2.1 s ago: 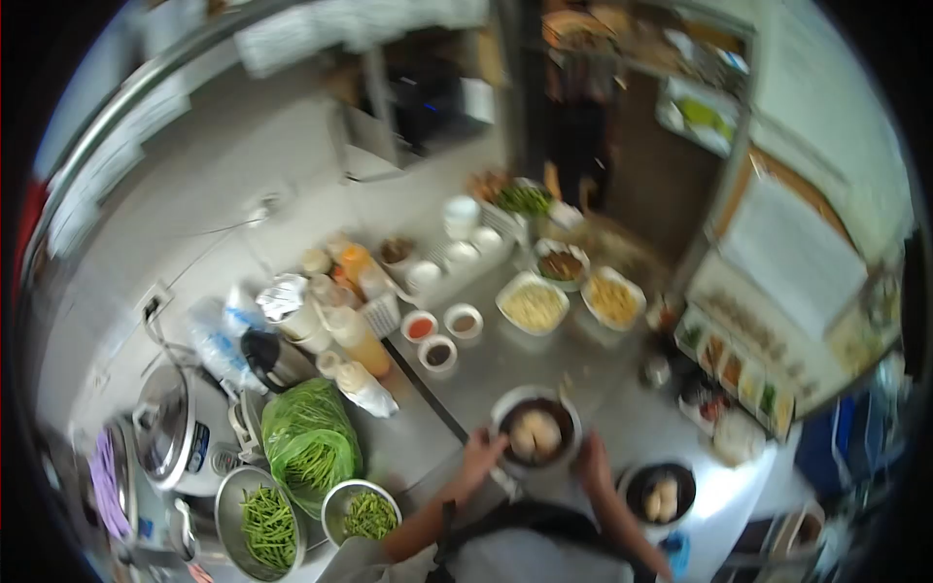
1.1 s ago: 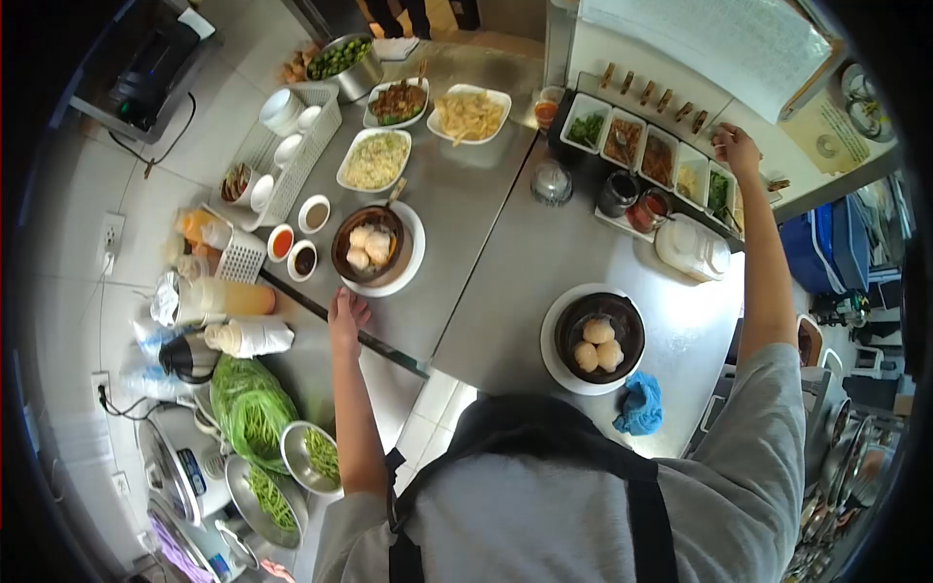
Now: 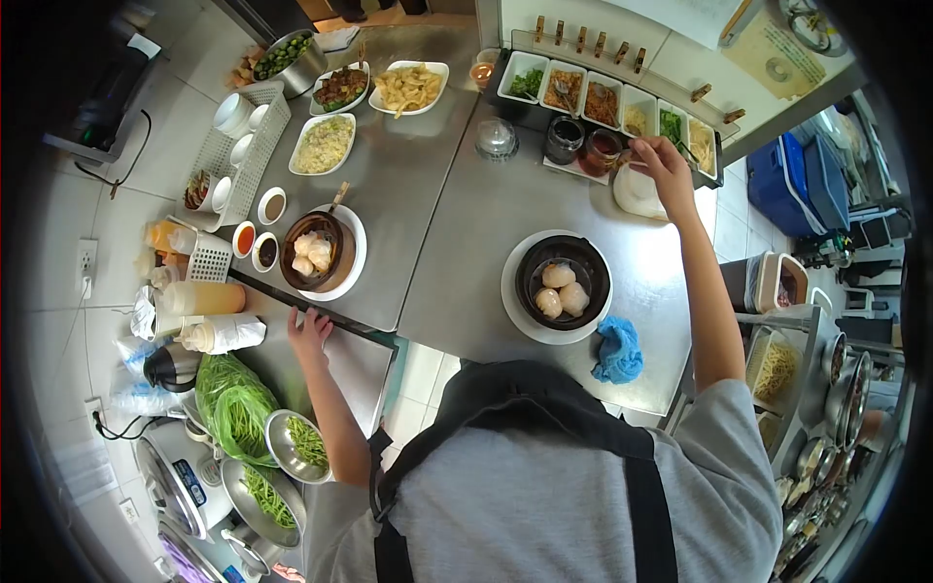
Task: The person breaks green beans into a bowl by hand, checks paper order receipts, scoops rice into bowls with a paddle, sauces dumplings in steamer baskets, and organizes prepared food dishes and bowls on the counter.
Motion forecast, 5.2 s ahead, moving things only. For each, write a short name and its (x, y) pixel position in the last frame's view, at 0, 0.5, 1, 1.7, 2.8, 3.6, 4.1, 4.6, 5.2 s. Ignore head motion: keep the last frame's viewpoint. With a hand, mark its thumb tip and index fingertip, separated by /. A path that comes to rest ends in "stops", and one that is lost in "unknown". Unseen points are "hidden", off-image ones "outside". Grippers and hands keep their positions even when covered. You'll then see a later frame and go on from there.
dark dumpling steamer on white plate: (558, 286) (556, 287) (474, 275) (411, 248) stops
wooden clothespin: (624, 157) (614, 260) (532, 228) (453, 194) stops
paper order receipt: hidden hidden hidden hidden (556, 258) (549, 260) hidden hidden (295, 90)
left hand: (311, 311)/(297, 307) (503, 308)/(495, 285) (432, 313)/(425, 292) unknown
right hand: (641, 146)/(635, 149) (632, 246)/(624, 249) (523, 277)/(523, 274) (566, 252)/(558, 239) (561, 269)/(566, 265) (592, 250)/(600, 245) (598, 241)/(603, 239) (589, 244)/(595, 245) (480, 211)/(470, 193)

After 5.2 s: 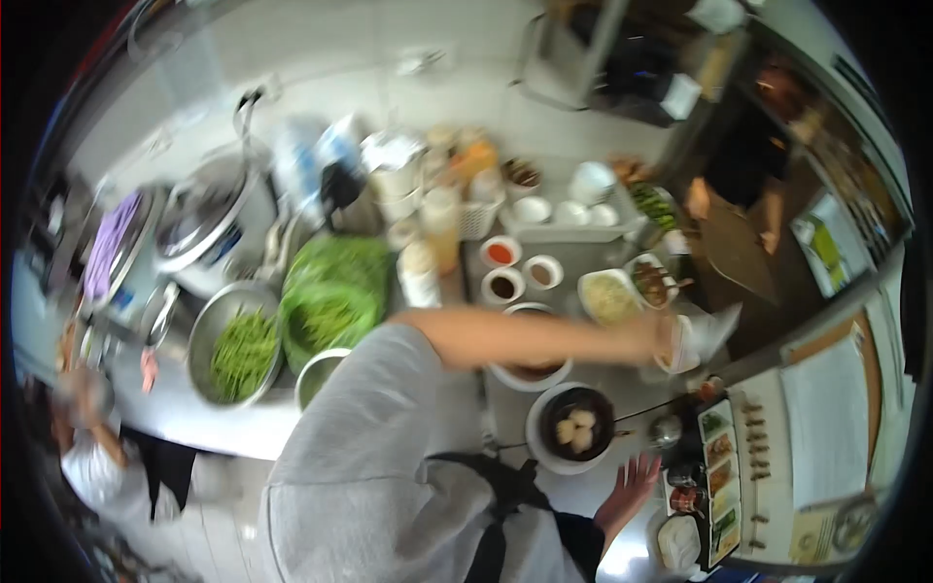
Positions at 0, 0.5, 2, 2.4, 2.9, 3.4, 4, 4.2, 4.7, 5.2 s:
paper order receipt: (709, 334) (636, 499) (610, 508) stops
pen: hidden hidden hidden (572, 496) (634, 554) (621, 538) (626, 537) (607, 546) (601, 533) (609, 538)
left hand: (669, 340)/(654, 334) (352, 200)/(348, 195) (280, 164)/(278, 159) (566, 500)/(581, 484) (601, 559)/(588, 555) (574, 543)/(577, 529) (590, 519)/(604, 508) stops
right hand: (652, 480)/(653, 462) (633, 502)/(635, 492) (671, 498)/(675, 486) (553, 482)/(546, 485) (640, 543)/(615, 549) (629, 527)/(619, 522) (619, 523)/(618, 524) (611, 520)/(607, 525) (606, 513)/(599, 525) (613, 517)/(606, 528)

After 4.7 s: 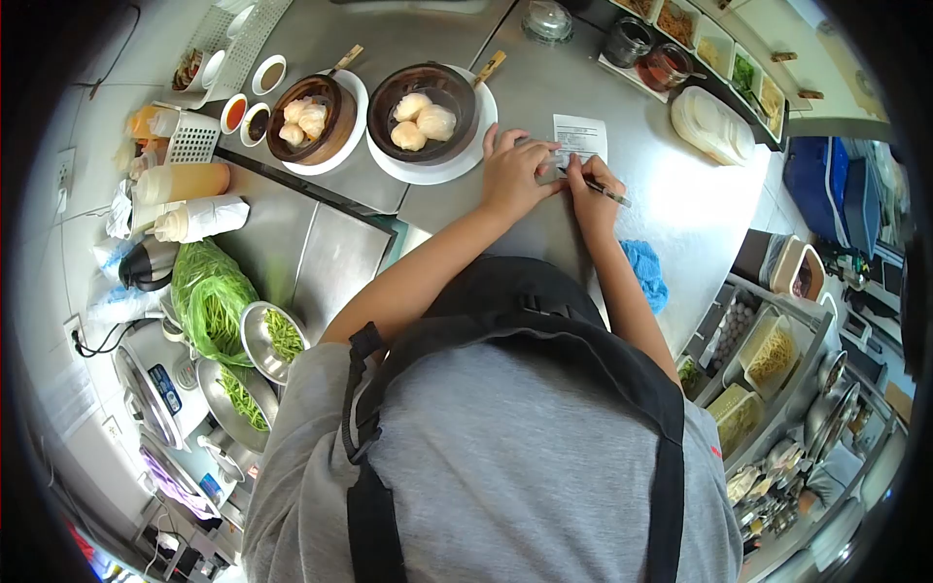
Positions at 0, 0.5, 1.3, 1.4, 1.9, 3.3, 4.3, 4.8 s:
pen: (596, 187) (611, 184) (616, 177) (636, 181) (602, 199) (291, 206) (268, 221) (163, 306)
left hand: (565, 183)/(557, 151) (565, 184)/(558, 151) (562, 187)/(555, 158) (560, 194)/(549, 173) (529, 194)/(529, 177) (281, 250)/(270, 236) (268, 262)/(259, 250) (124, 299)/(136, 282)
right hand: (573, 160)/(583, 179) (587, 157)/(594, 176) (594, 151)/(596, 168) (616, 149)/(616, 170) (599, 172)/(567, 184) (282, 176)/(264, 198) (248, 204)/(246, 229) (340, 89)/(358, 75)

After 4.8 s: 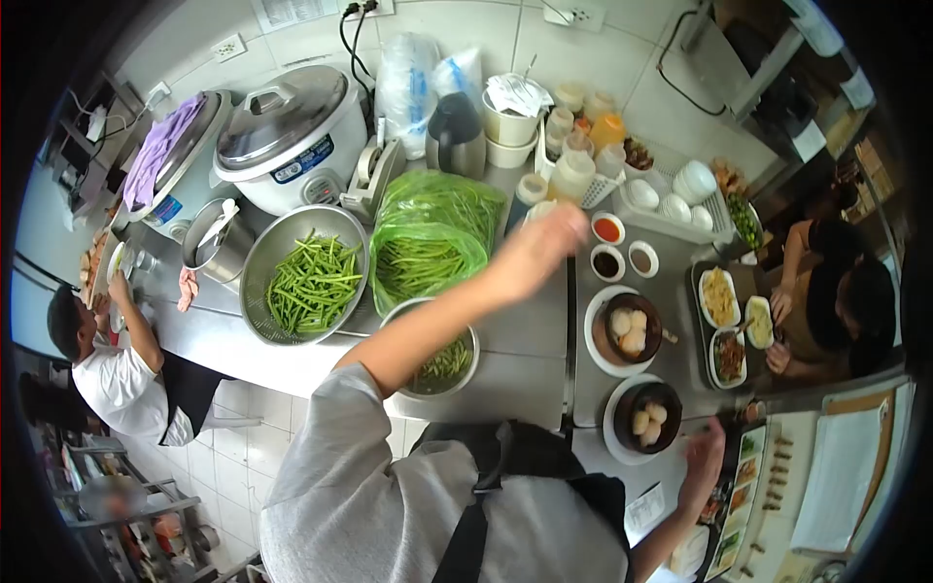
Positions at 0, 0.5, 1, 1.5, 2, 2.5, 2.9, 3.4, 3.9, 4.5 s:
paper order receipt: (644, 509) (642, 514) (831, 330) hidden hidden hidden hidden hidden hidden hidden
pen: (478, 214) (370, 114) (373, 106) hidden hidden hidden hidden hidden hidden hidden
stack of white bowls: (694, 182) (694, 182) (694, 182) (694, 182) (694, 182) (694, 182) (694, 182) (694, 182) (691, 180) (669, 170)
left hand: (574, 231)/(575, 240) (382, 133)/(378, 130) (388, 137)/(381, 121) (273, 227)/(270, 210) (296, 258)/(293, 241) (300, 282)/(299, 266) (325, 261)/(325, 245) (304, 276)/(304, 266) (374, 247)/(373, 242) (390, 249)/(390, 241)
right hand: (717, 443)/(707, 421) (631, 514)/(657, 523) (829, 349)/(833, 341) unknown

